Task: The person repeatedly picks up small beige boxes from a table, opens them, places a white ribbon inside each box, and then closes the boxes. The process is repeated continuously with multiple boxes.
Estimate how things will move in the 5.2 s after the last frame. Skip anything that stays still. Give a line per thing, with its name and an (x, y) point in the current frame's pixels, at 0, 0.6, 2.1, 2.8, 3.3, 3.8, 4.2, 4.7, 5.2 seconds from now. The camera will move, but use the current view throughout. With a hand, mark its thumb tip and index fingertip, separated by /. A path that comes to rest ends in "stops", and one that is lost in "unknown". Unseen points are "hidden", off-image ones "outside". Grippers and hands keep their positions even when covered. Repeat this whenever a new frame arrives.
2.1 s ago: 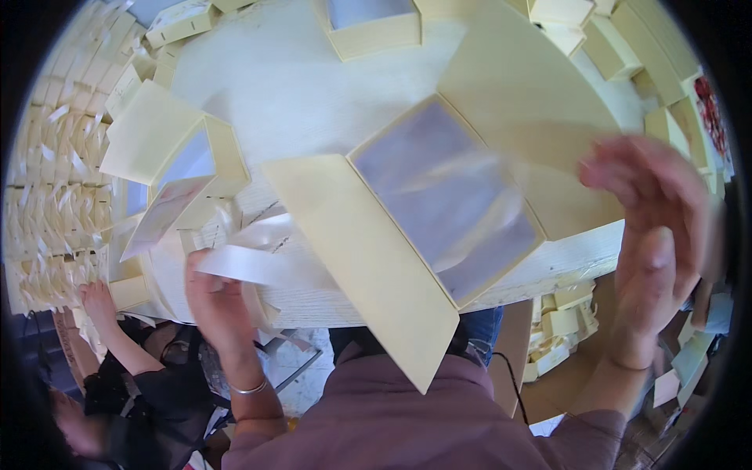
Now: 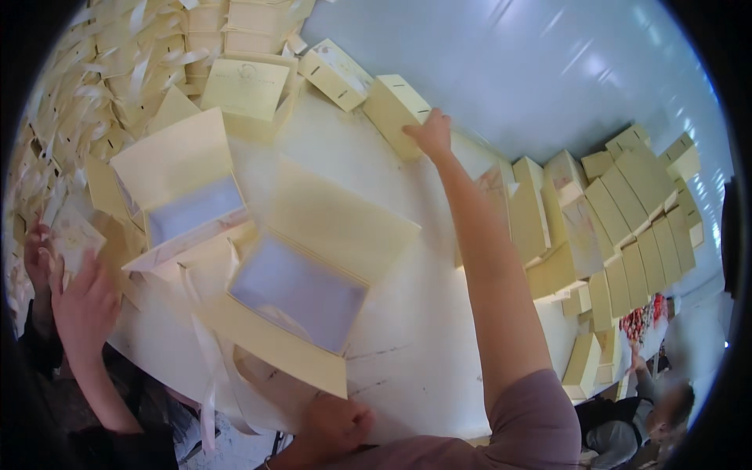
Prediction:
beige gift box with floral lid: (397, 115) (517, 360) (489, 377) (489, 365) (489, 365) (489, 365) (489, 365) (483, 380) (475, 374)
white satin ribbon: hidden hidden (487, 382) (491, 367) (482, 358) (523, 377) (530, 388) (472, 385) (461, 383)
left hand: (367, 412)/(360, 414) (410, 425)/(411, 424) (451, 365)/(443, 348) (517, 339)/(526, 296) (520, 388)/(538, 377) (529, 375)/(531, 360) (536, 348)/(559, 320) (435, 362)/(438, 338) (420, 358)/(423, 339)
right hand: (402, 131)/(428, 115) (511, 393)/(544, 385) (544, 386)/(527, 382) (480, 397)/(487, 395) (468, 396)/(474, 393) (533, 378)/(531, 375) (545, 357)/(534, 361) (485, 351)/(477, 342) (465, 339)/(472, 344)

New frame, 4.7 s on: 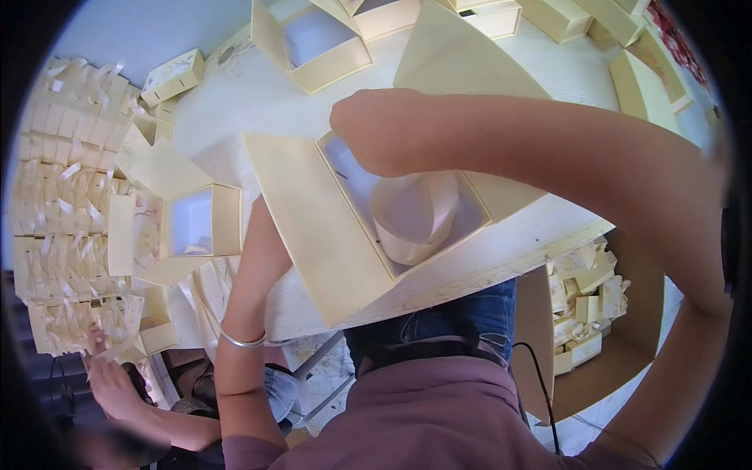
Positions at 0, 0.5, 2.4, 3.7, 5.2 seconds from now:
beige gift box with floral lid: (399, 200) (399, 196) (409, 186) (396, 177) (367, 191)
white satin ribbon: (415, 211) (412, 217) (395, 168) (398, 145) (263, 326)
left hand: (317, 211)/(309, 181) (321, 213)/(315, 191) (242, 271)/(230, 264) (286, 224)/(273, 176) (186, 365)/(195, 366)

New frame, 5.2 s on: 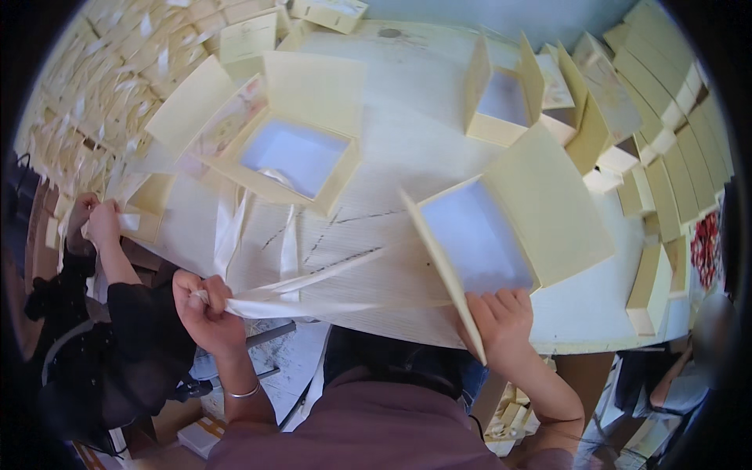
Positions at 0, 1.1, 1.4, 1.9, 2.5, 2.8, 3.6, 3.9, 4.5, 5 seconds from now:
beige gift box with floral lid: (476, 241) (308, 146) stops
beige gift box with floral lid: (329, 12) (329, 12) (327, 11) (328, 10) (346, 9) outside (472, 240) (476, 237) (501, 268) (508, 250)
white satin ribbon: (294, 294) (260, 229) stops
left hand: (192, 290)/(197, 294) (372, 283)/(370, 278) (366, 276)/(363, 274) (362, 283)/(364, 272) (369, 294)/(371, 283) (359, 262)/(357, 259) (444, 248)/(431, 191) (486, 246)/(480, 172) (453, 236)/(449, 232) (449, 238)/(449, 228)
right hand: (463, 319)/(471, 295) (402, 14)/outside (349, 40)/(339, 7) (355, 24)/(334, 11) (365, 23)/(353, 1) outside (510, 304)/(529, 260) (485, 313)/(506, 275) (470, 344)/(519, 273) (599, 280)/(586, 269)

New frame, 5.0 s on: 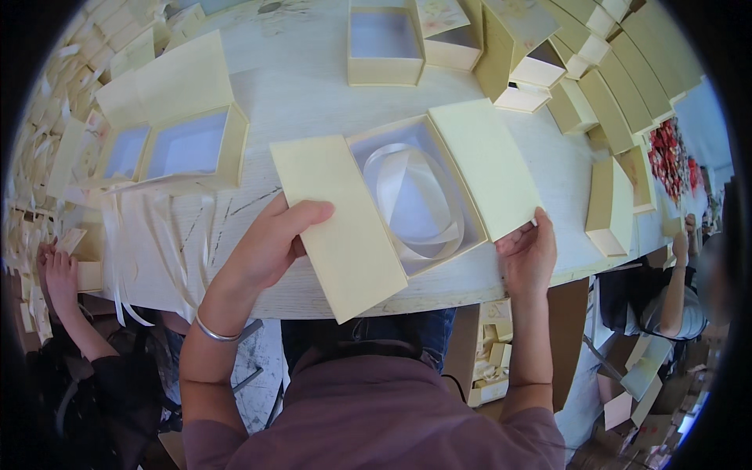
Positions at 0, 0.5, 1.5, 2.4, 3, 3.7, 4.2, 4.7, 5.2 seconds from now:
beige gift box with floral lid: (414, 197) (416, 195) (416, 195) (416, 195) (416, 209) (415, 212) (420, 212) (418, 211) (449, 153)
white satin ribbon: (414, 202) (402, 183) (564, 99) (499, 230) (427, 297) (426, 300) (423, 298) (428, 279) (459, 127)
left hand: (328, 203)/(338, 189) (366, 181)/(384, 112) (422, 138)/(395, 155) (455, 106)/(458, 89) (317, 216)/(317, 196) (325, 203)/(319, 175) (324, 202)/(322, 177) (302, 196)/(303, 178) (180, 187)/(186, 185)
right hand: (541, 207)/(523, 198) (421, 241)/(421, 238) unknown

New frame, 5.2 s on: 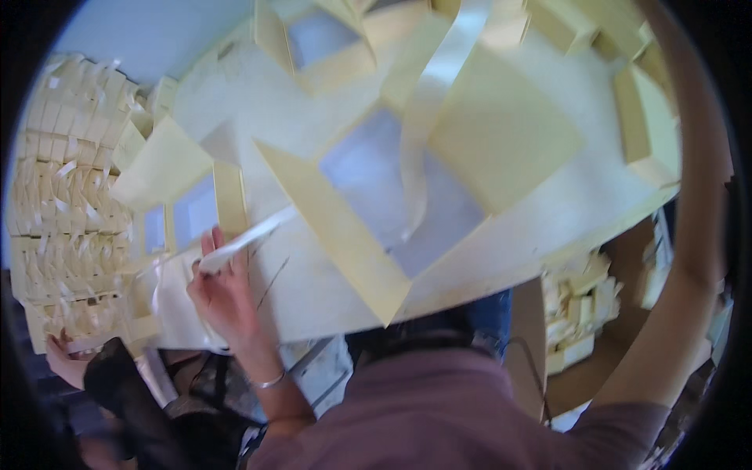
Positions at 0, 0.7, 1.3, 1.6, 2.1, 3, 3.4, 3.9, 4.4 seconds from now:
beige gift box with floral lid: (399, 194) (382, 245) (379, 240) (378, 239) (381, 235) (256, 270) (210, 300) stops
beige gift box with loose flaps: (136, 168) (136, 168) (136, 168) (136, 168) (136, 168) (136, 168) (136, 168) (137, 182) (143, 189)
white satin ribbon: (417, 147) (366, 200) (367, 199) (370, 200) (375, 213) (245, 325) stops
left hand: (202, 289)/(207, 285) (369, 326)/(364, 307) (377, 321)/(367, 294) (379, 324)/(363, 292) (273, 303)/(273, 301) (297, 390)/(291, 395) (208, 345)/(202, 344) (223, 334)/(217, 333) (215, 338)/(218, 341)
right hand: outside (411, 270)/(427, 279) (412, 266)/(420, 274) (413, 276)/(421, 284) (390, 309)/(398, 286) (308, 322)/(297, 293) (154, 106)/(151, 109) (166, 190)/(163, 172) (164, 213)/(147, 201)

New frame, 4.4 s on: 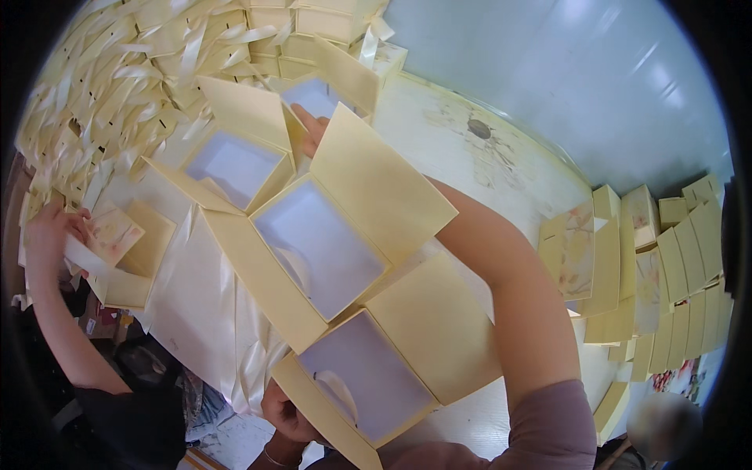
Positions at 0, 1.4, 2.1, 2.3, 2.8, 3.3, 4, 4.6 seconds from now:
beige gift box with floral lid: (317, 247) (424, 248) (429, 234) (423, 249) stops
beige gift box with floral lid: (364, 376) (380, 382) (348, 380) (330, 370) stops
beige gift box with loose flaps: (320, 99) (526, 175) stops
beige gift box with floral lid: (387, 63) (378, 77) (430, 106) (529, 75) (507, 393) (501, 389) (536, 404) (505, 383)
white satin ribbon: (335, 394) (335, 394) (312, 375) (293, 370) stops
left hand: (312, 389)/(308, 390) (394, 464)/(383, 443) (314, 428)/(304, 408) (289, 408)/(279, 383) (484, 452)/(508, 429) (504, 421)/(517, 373) (583, 381)/(569, 360) (523, 318)/(520, 331)
right hand: (310, 150)/(308, 114) (380, 103)/(388, 85) (424, 118)/(453, 80) (543, 48)/(541, 42) (510, 445)/(546, 407) (530, 434)/(548, 416) (548, 450)/(544, 421) (526, 437)/(517, 426)

